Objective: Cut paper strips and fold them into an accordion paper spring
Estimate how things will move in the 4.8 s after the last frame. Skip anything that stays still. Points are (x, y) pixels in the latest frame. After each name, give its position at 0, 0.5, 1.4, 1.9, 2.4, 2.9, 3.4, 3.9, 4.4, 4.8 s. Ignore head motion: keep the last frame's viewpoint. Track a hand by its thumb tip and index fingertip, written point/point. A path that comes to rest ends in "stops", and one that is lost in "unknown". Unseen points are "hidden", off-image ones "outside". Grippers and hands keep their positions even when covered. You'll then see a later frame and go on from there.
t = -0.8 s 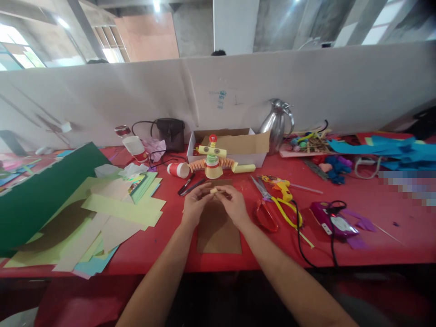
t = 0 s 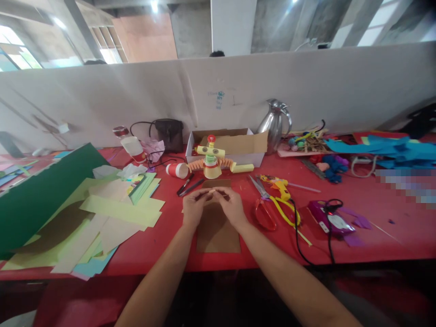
right hand: (215, 192)/(212, 190) (217, 191)/(216, 190) (215, 194)/(214, 191) (214, 194)/(213, 193) (216, 193)/(214, 191) (215, 193)/(214, 191) (215, 198)/(216, 184) (219, 196)/(217, 188) (222, 196)/(220, 188) (223, 196)/(220, 188)

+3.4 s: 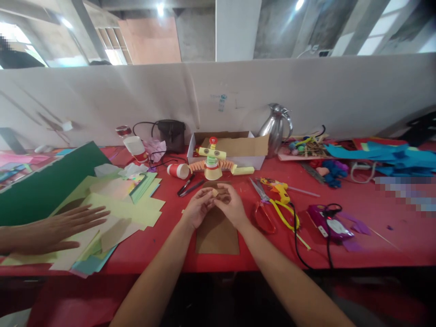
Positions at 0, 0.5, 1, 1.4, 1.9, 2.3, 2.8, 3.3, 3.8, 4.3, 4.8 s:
small accordion paper spring: (215, 193) (219, 192) (217, 193) (219, 193) (219, 191) (219, 194) (220, 195) (217, 197) (218, 199) (222, 200) (236, 183)
left hand: (212, 193)/(211, 189) (215, 194)/(214, 190) (216, 196)/(215, 189) (219, 199)/(216, 191) (214, 196)/(213, 186) (217, 199)/(215, 188) (222, 201)/(221, 190) (217, 196)/(216, 194) (218, 200)/(218, 198) (222, 200)/(223, 197) (215, 221)/(217, 208)
right hand: (215, 199)/(217, 185) (219, 197)/(217, 190) (222, 198)/(220, 190) (223, 198)/(221, 189) (225, 196)/(223, 187) (223, 198)/(219, 189) (223, 199)/(217, 192) (219, 198)/(217, 196) (225, 200)/(222, 194) (225, 203)/(224, 204) (239, 185)/(239, 186)

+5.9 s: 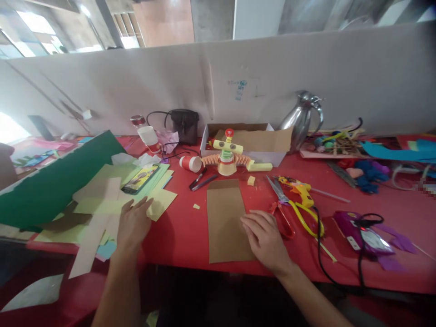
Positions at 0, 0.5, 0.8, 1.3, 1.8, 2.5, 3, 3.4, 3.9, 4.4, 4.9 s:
long yellow paper strip: (119, 206) (116, 209) (128, 203) (210, 219) (203, 197) (187, 187) (191, 192) (190, 193) (193, 192) (191, 189) (190, 189)
left hand: (147, 216)/(155, 202) (146, 208)/(151, 205) (151, 201)/(155, 204) (196, 214)/(200, 214) (162, 195)/(156, 194) (217, 191)/(218, 185) (214, 190)/(215, 189) (217, 192)/(218, 192) (217, 195)/(214, 187) (221, 197)/(217, 189) (218, 198)/(214, 194)
right hand: (248, 227)/(240, 220) (248, 227)/(240, 221) (238, 225)/(231, 219) (236, 218)/(234, 219) (247, 194)/(246, 192) (236, 195)/(233, 191) (238, 202)/(234, 198) (237, 202)/(235, 198) (239, 202)/(234, 200) (233, 207)/(228, 204) (257, 184)/(247, 176)

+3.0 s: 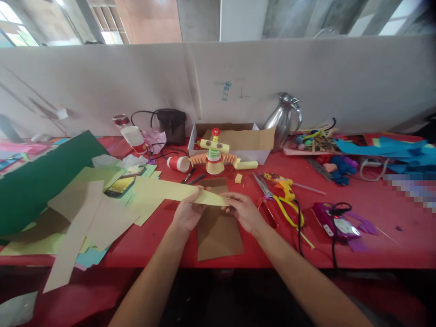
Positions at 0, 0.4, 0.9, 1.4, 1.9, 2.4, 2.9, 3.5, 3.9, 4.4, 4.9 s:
small accordion paper spring: (238, 179) (238, 179) (238, 179) (238, 179) (237, 178) (222, 183) (223, 185) (230, 181) (235, 183) stops
long yellow paper strip: (178, 192) (176, 193) (178, 192) (177, 188) (175, 188) (194, 178) (197, 179) (185, 180) (122, 197) (134, 189) (188, 187)
left hand: (201, 189)/(202, 188) (204, 191)/(205, 190) (204, 193)/(201, 186) (208, 195)/(204, 188) (205, 196)/(201, 192) (223, 185)/(218, 182) (220, 186)/(218, 181) (208, 180)/(207, 176) (147, 201)/(143, 206) (153, 198)/(152, 205) (201, 181)/(201, 182)
right hand: (224, 199)/(221, 195) (224, 200)/(222, 196) (225, 200)/(221, 198) (220, 205)/(215, 202) (244, 182)/(234, 175) (226, 186)/(221, 181) (226, 189)/(223, 179) (236, 185)/(233, 178) (244, 183)/(239, 173) (239, 183)/(232, 177) (217, 191)/(217, 183)

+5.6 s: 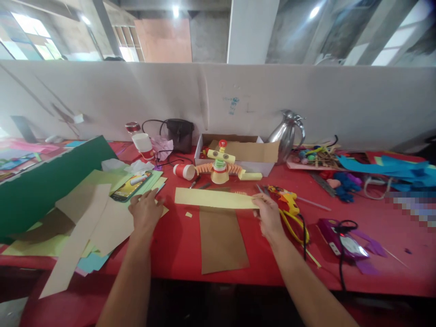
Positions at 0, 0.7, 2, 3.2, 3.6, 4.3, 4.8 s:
long yellow paper strip: (217, 199) (215, 198) (196, 197) (193, 209) (186, 221) (191, 219) (194, 216)
left hand: (162, 197)/(158, 190) (158, 195)/(153, 193) (213, 200)/(212, 201) (169, 206)/(162, 201) (217, 223)/(220, 222) (206, 218)/(203, 221) (204, 219)/(208, 218)
right hand: (253, 200)/(253, 200) (250, 201)/(249, 201) (234, 205)/(233, 202) (231, 210)/(231, 207) (228, 222)/(229, 210) (231, 218)/(230, 219) (232, 219)/(227, 219)

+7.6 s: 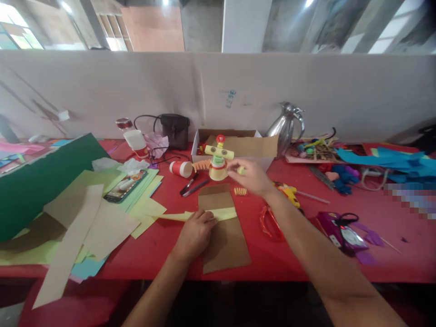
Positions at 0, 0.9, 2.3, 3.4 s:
left hand: (211, 224)/(218, 222) (182, 222)/(183, 225) (158, 226)/(150, 231) (219, 218)/(223, 221)
right hand: (230, 173)/(227, 170) (232, 221)/(228, 222) (235, 226)/(223, 222) (230, 211)/(228, 209)

